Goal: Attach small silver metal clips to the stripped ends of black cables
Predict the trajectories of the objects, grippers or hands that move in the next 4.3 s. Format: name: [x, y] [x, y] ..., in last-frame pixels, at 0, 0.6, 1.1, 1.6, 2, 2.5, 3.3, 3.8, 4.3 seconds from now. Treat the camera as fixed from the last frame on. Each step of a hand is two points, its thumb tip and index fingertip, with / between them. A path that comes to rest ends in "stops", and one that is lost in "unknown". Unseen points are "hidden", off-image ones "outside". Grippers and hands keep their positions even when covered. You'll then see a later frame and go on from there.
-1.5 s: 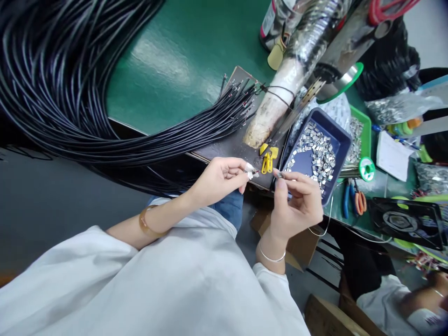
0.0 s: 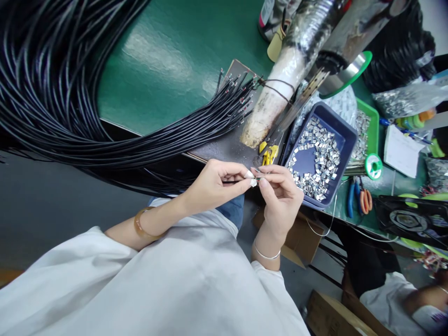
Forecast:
black cable with stripped end: [237, 181] [240, 173] [238, 173] [236, 165] [236, 164] [237, 161] [237, 162] [237, 163] [237, 166]
small silver metal clip: [258, 176] [269, 174] [262, 174] [255, 168] [258, 163] [257, 160] [257, 161] [258, 163] [261, 166]
left hand: [257, 184]/[249, 190] [255, 180]/[250, 180] [251, 179]/[245, 179] [255, 171]/[252, 174] [255, 167]/[254, 170] [255, 163]/[255, 168] [254, 164]/[251, 170] [253, 167]/[250, 170] [254, 169]/[247, 172]
right hand: [259, 178]/[258, 180] [278, 188]/[275, 182] [268, 182]/[270, 183] [256, 179]/[257, 182] [256, 174]/[258, 176] [256, 171]/[258, 170] [258, 169]/[259, 170] [260, 172]/[263, 174] [268, 176]/[274, 176]

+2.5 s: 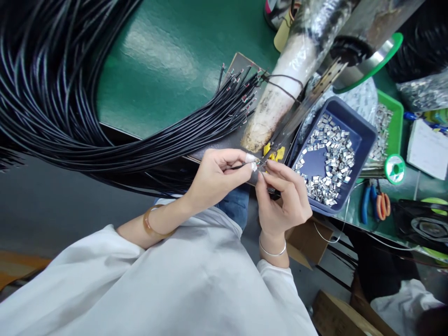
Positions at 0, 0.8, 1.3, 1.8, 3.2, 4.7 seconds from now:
left hand: [258, 168]/[258, 173] [257, 169]/[253, 175] [256, 173]/[252, 176] [257, 175]/[249, 179] [257, 169]/[255, 175] [260, 176]/[255, 180]
right hand: [259, 177]/[260, 177] [261, 175]/[262, 177] [263, 178]/[266, 181] [272, 182]/[278, 183] [262, 174]/[262, 172] [265, 181]/[267, 183]

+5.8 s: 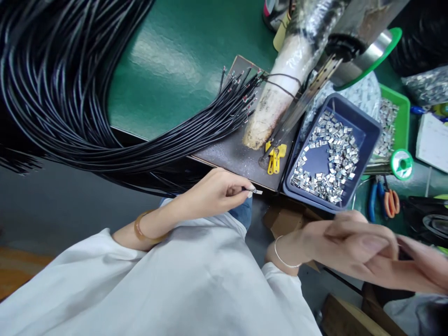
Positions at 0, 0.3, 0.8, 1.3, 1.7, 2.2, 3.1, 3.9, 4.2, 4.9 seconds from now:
black cable with stripped end: hidden hidden [182, 92] [218, 188] [245, 175] [242, 174] [234, 169] [238, 166] stops
small silver metal clip: hidden hidden hidden [334, 182] [287, 174] [263, 173] [259, 172] [261, 164] stops
left hand: [250, 196]/[252, 201] [226, 137]/[227, 131] [185, 113]/[187, 115] [243, 199]/[252, 201] [255, 182]/[256, 185] [261, 181]/[257, 183] [260, 179]/[253, 176] [254, 172]/[257, 173] [255, 169]/[261, 171] [253, 170]/[259, 170]
right hand: [351, 221]/[395, 225] [321, 178]/[324, 182] [318, 178]/[322, 182] [345, 173]/[349, 182] [288, 179]/[288, 181] [266, 177]/[264, 177] [260, 184]/[262, 185] [262, 177]/[262, 181] [264, 173]/[264, 174] [263, 172]/[264, 175]

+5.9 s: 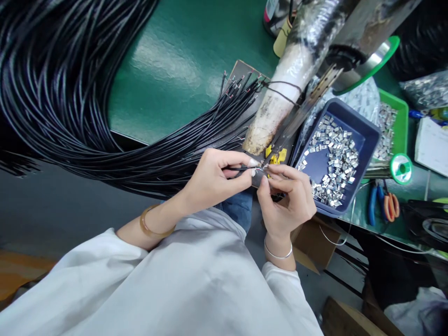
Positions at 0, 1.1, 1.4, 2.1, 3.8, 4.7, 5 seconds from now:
black cable with stripped end: [238, 169] [238, 170] [236, 170] [237, 182] [217, 199] [211, 180] [230, 202]
small silver metal clip: [264, 169] [263, 168] [262, 170] [260, 180] [263, 218] [259, 220] [259, 220]
left hand: [253, 174]/[260, 175] [253, 177]/[259, 178] [252, 176]/[257, 178] [251, 186]/[262, 184] [248, 196]/[253, 203] [215, 181]/[218, 179] [224, 195]/[216, 201]
right hand: [263, 178]/[265, 183] [264, 178]/[267, 183] [262, 179]/[265, 184] [260, 186]/[258, 189] [254, 189]/[251, 192] [249, 187]/[245, 190] [249, 187]/[245, 190]

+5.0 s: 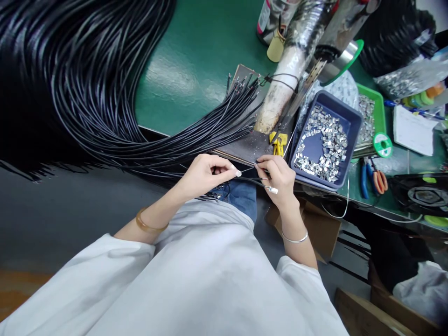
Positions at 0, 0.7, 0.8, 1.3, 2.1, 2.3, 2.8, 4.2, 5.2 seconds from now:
black cable with stripped end: [245, 178] [247, 186] [249, 190] [248, 189] [258, 183] [260, 181] [259, 182] hidden [255, 172]
small silver metal clip: [272, 189] [263, 195] [264, 202] [262, 200] [275, 192] [277, 190] [276, 192] hidden hidden
black cable with stripped end: [242, 162] [248, 165] [250, 172] [248, 171] [251, 156] [252, 158] [251, 161] [250, 154] [251, 147]
small silver metal clip: hidden hidden hidden hidden [285, 154] [271, 154] [270, 156] [277, 152] [272, 146]
left hand: [240, 172]/[233, 180] [244, 172]/[249, 172] [249, 177]/[250, 179] [260, 172]/[256, 181] [268, 156]/[259, 165] [274, 159]/[264, 165] [270, 161]/[263, 166] [268, 155]/[261, 161] [267, 147]/[265, 153]
right hand: [259, 167]/[256, 170] [263, 168]/[258, 170] [280, 170]/[275, 170] [326, 157]/[328, 161] [289, 157]/[291, 158] [272, 159]/[272, 156] [271, 159]/[270, 156] [280, 160]/[280, 156] [272, 155]/[273, 151]

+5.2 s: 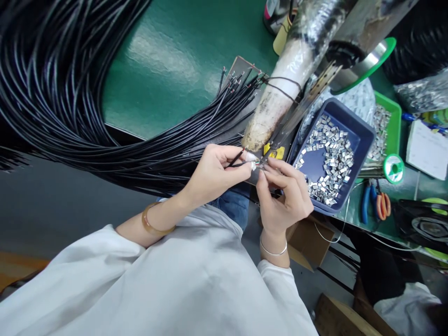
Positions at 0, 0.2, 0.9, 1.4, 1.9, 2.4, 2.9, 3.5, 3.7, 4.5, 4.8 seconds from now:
black cable with stripped end: [237, 165] [237, 168] [236, 177] [237, 171] [238, 167] [238, 167] [237, 169] [236, 174] [234, 178] [234, 173] [236, 169]
small silver metal clip: [261, 166] [262, 166] [257, 178] [262, 168] [262, 164] [262, 164] [262, 166] [265, 171] [266, 175] [261, 170] [263, 165]
left hand: [256, 167]/[253, 173] [255, 170]/[246, 178] [251, 182]/[244, 187] [253, 175]/[244, 183] [256, 170]/[253, 176] [256, 171]/[251, 176] [255, 171]/[248, 178] [253, 176]/[245, 183] [252, 179]/[246, 187] [255, 176]/[251, 181] [256, 168]/[250, 176]
right hand: [261, 176]/[261, 173] [262, 177]/[264, 176] [261, 180]/[259, 182] [268, 178]/[270, 176] [262, 175]/[263, 176] [262, 174]/[263, 176] [262, 175]/[263, 176] [277, 178]/[279, 177] [268, 181]/[267, 179] [265, 177]/[268, 178] [262, 175]/[264, 178]

